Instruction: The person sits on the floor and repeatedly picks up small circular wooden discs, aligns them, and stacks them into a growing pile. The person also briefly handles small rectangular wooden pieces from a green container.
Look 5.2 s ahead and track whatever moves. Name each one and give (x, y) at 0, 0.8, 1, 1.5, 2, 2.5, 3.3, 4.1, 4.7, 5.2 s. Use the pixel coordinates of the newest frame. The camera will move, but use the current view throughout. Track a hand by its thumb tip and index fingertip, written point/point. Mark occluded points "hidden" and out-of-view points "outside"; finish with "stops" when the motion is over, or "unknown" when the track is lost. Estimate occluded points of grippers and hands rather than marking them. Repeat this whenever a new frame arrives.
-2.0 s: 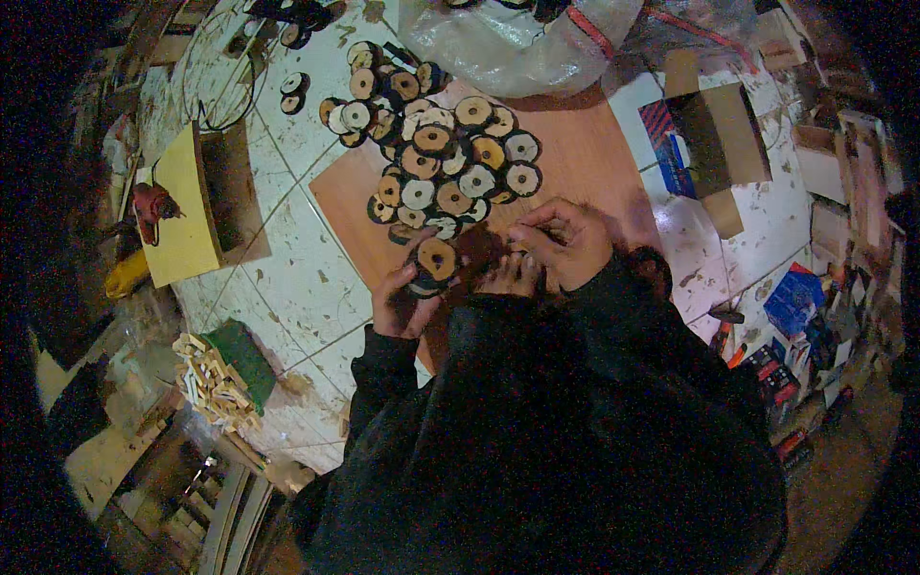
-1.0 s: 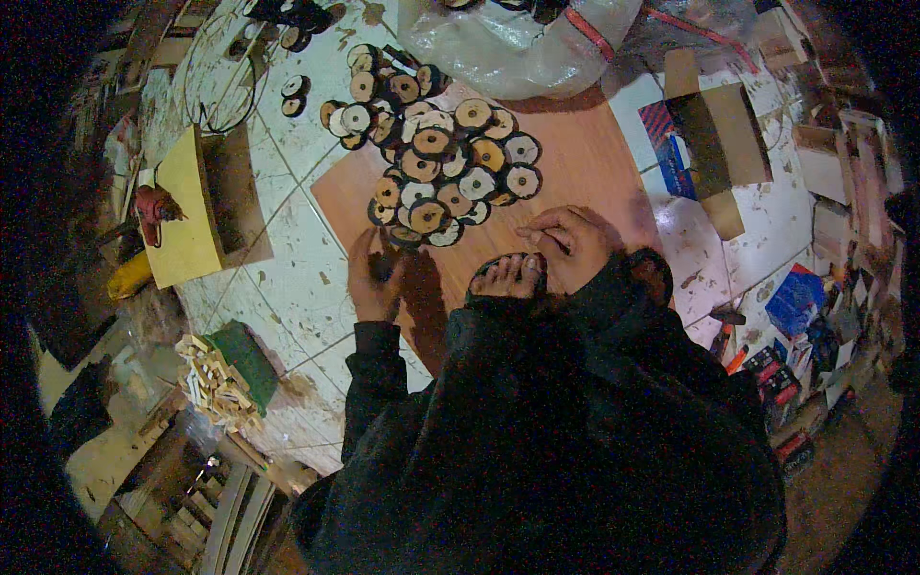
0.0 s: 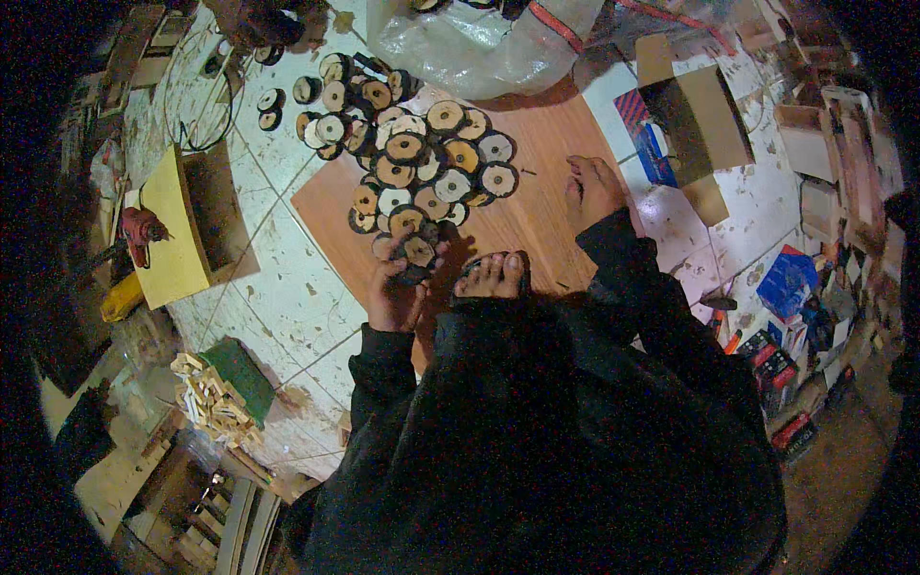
black-rimmed light wooden disc: (417, 253) (479, 243) (472, 250) (447, 252) (406, 224) hidden hidden hidden hidden hidden
black-rimmed wooden disc: (408, 273) (440, 260) (448, 264) (419, 268) (366, 252) (463, 222) (445, 235) outside hidden hidden
left hand: (399, 253)/(410, 221) (487, 274)/(458, 220) (490, 276)/(453, 222) (445, 268)/(419, 238) (339, 232)/(362, 224) (440, 238)/(431, 183) (446, 256)/(422, 224) (433, 37)/outside (470, 19)/outside (445, 3)/outside
right hand: (566, 179)/(566, 158) (496, 221)/(497, 216) (489, 245)/(490, 231) (497, 263)/(496, 242) (557, 288)/(564, 279) (494, 230)/(494, 215) (478, 242)/(471, 225) (657, 164)/(667, 147) (629, 123)/(618, 104) (649, 123)/(643, 100)

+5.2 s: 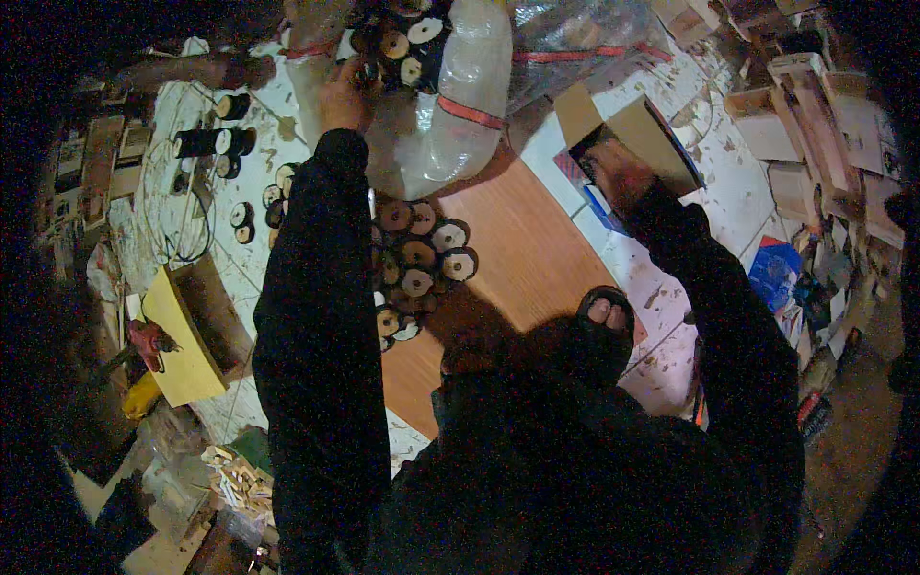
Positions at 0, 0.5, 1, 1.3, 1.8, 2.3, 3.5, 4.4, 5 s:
handful of black-rimmed wooden discs: (365, 72) (368, 93) (342, 185) (371, 294) (378, 337) (391, 331) (397, 352) (368, 368) (381, 368)
handful of small dark nails: hidden (634, 183) (644, 195) (556, 191) (518, 225) (461, 278) hidden (470, 313) (441, 329)
left hand: (376, 87)/(370, 56) (382, 101)/(364, 74) (325, 198)/(340, 167) (336, 291)/(364, 256) (346, 333)/(370, 295) (394, 344)/(384, 304) (411, 352)/(409, 338) (368, 366)/(355, 338) (373, 379)/(375, 341)
right hand: (593, 168)/(584, 145) (645, 160)/(629, 156) (661, 175)/(641, 168) (544, 178)/(538, 177) (513, 150)/(518, 141) (431, 276)/(422, 268) (446, 362)/(431, 347) (454, 304)/(457, 307) (430, 335)/(426, 333)

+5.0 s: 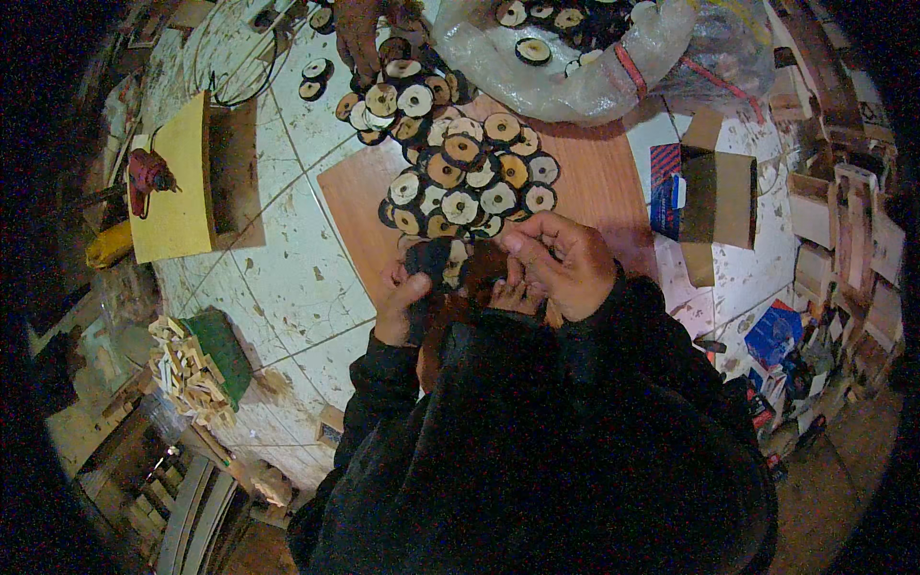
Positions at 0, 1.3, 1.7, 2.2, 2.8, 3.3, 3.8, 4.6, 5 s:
handful of black-rimmed wooden discs: (436, 266) (420, 270) (357, 270) hidden hidden hidden hidden hidden hidden
handful of small dark nails: (526, 244) (492, 254) (535, 243) (535, 239) (514, 262) (524, 266) (531, 261) (536, 269) (531, 269)
black-rimmed tan wooden disc: hidden hidden hidden (419, 259) (465, 254) (484, 262) (493, 268) (490, 274) (496, 282)
black-rimmed orange wooden disc: hidden hidden hidden (395, 303) (433, 301) (456, 309) (460, 312) (456, 304) (454, 300)
left hand: (428, 273)/(435, 237) (441, 283)/(410, 254) (379, 258)/(353, 249) (376, 236)/(428, 225) (432, 242)/(472, 221) (462, 259)/(478, 235) (469, 265)/(484, 241) (497, 300)/(481, 251) (494, 307)/(483, 270)
right hand: (515, 245)/(503, 245) (475, 260)/(490, 245) (516, 233)/(514, 223) (520, 243)/(509, 229) (489, 263)/(483, 258) (507, 261)/(505, 250) (508, 264)/(498, 256) (510, 271)/(508, 263) (502, 275)/(506, 273)

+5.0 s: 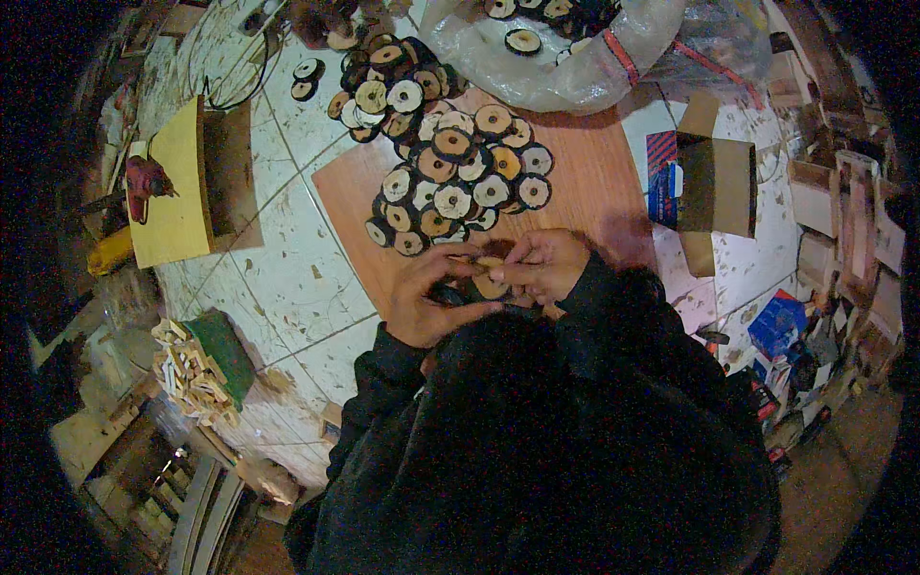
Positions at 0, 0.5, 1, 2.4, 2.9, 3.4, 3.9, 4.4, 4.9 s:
handful of small dark nails: (526, 262) (569, 232) (541, 230) hidden (562, 231) (592, 192) (544, 235) (581, 229) (606, 226)
black-rimmed orange wooden disc: (448, 295) (350, 210) (457, 215) (379, 156) hidden hidden hidden hidden hidden
black-rimmed cream wooden disc: (523, 42) (523, 42) (523, 42) (523, 42) (524, 45) (519, 174) (499, 260) (367, 169) hidden
left hand: (489, 301)/(477, 264) (350, 175)/(353, 173) (458, 228)/(442, 186) (382, 152)/(375, 130) (526, 62)/(514, 33) (511, 209)/(514, 139) (496, 287)/(495, 246) (386, 154)/(369, 146) (514, 15)/outside
right hand: (496, 269)/(501, 266) (548, 226)/(550, 230) (513, 236)/(502, 224) (520, 256)/(536, 254) (543, 236)/(545, 243) (562, 188)/(552, 181) (514, 245)/(521, 241) (560, 221)/(550, 220) (589, 218)/(582, 211)

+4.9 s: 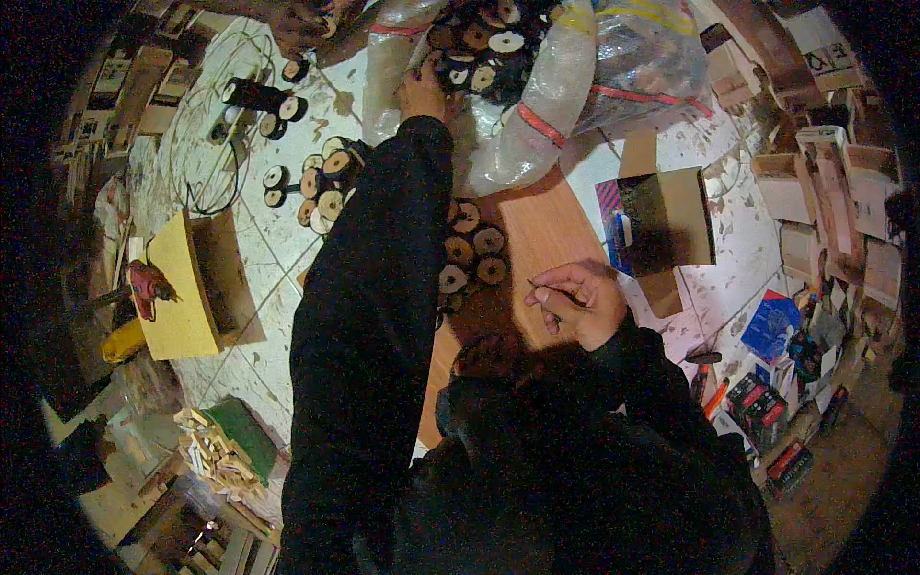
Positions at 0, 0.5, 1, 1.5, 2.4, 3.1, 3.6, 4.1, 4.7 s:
handful of small dark nails: (558, 295) (518, 280) (474, 324) (537, 290) (512, 285) (536, 297) (562, 293) (573, 287) (572, 239)
black-rimmed pale wooden disc: (434, 69) (470, 271) (407, 234) (355, 204) hidden hidden hidden hidden hidden
black-rimmed yellow wooden disc: hidden hidden hidden hidden (473, 283) (382, 283) hidden hidden hidden
black-rimmed white wooden disc: hidden hidden hidden hidden hidden hidden hidden (440, 75) (462, 201)
left hand: (451, 88)/(423, 68) (478, 279)/(469, 228) (447, 345)/(448, 307) (396, 208)/(365, 182) (494, 306)/(459, 251) (400, 291)/(364, 267) (482, 100)/(451, 61) (478, 90)/(467, 61) (461, 232)/(443, 213)
right hand: (539, 291)/(534, 284) (487, 289)/(480, 278) (454, 337)/(453, 308) (520, 275)/(513, 273) (480, 276)/(487, 273) (518, 295)/(517, 279) (536, 289)/(546, 289) (550, 279)/(560, 279) (537, 228)/(550, 228)

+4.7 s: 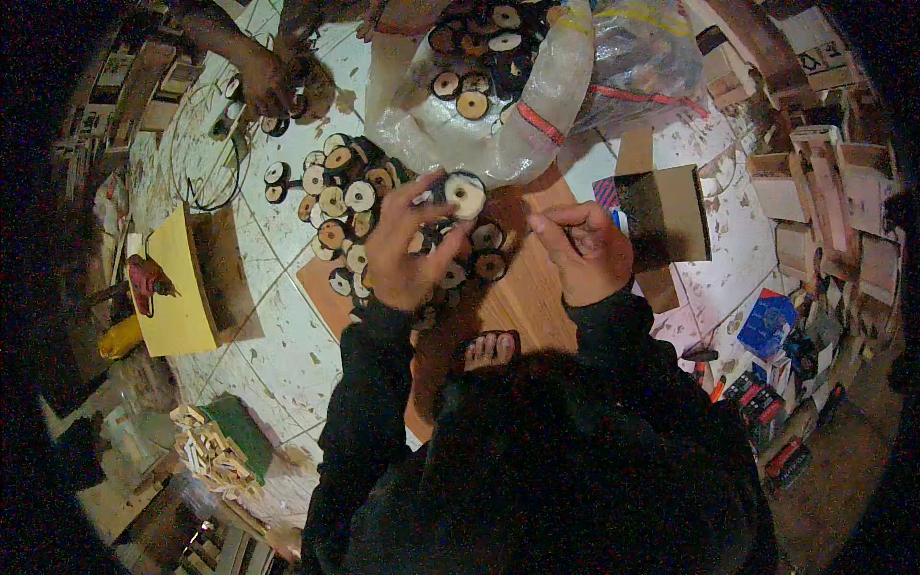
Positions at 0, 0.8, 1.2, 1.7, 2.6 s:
handful of small dark nails: (569, 233) (531, 273) (565, 277) (578, 231) hidden
black-rimmed white wooden disc: (461, 196) (352, 254) hidden hidden hidden
black-rimmed golden wooden disc: (471, 105) (471, 105) (471, 105) (472, 145) (362, 299)
left hand: (460, 226)/(444, 207) (372, 238)/(361, 232) (455, 125)/(433, 103) (480, 177)/(452, 131) (386, 309)/(352, 297)
right hand: (535, 222)/(548, 222) (521, 273)/(514, 255) (545, 262)/(543, 244) (558, 221)/(567, 204) (446, 318)/(433, 298)

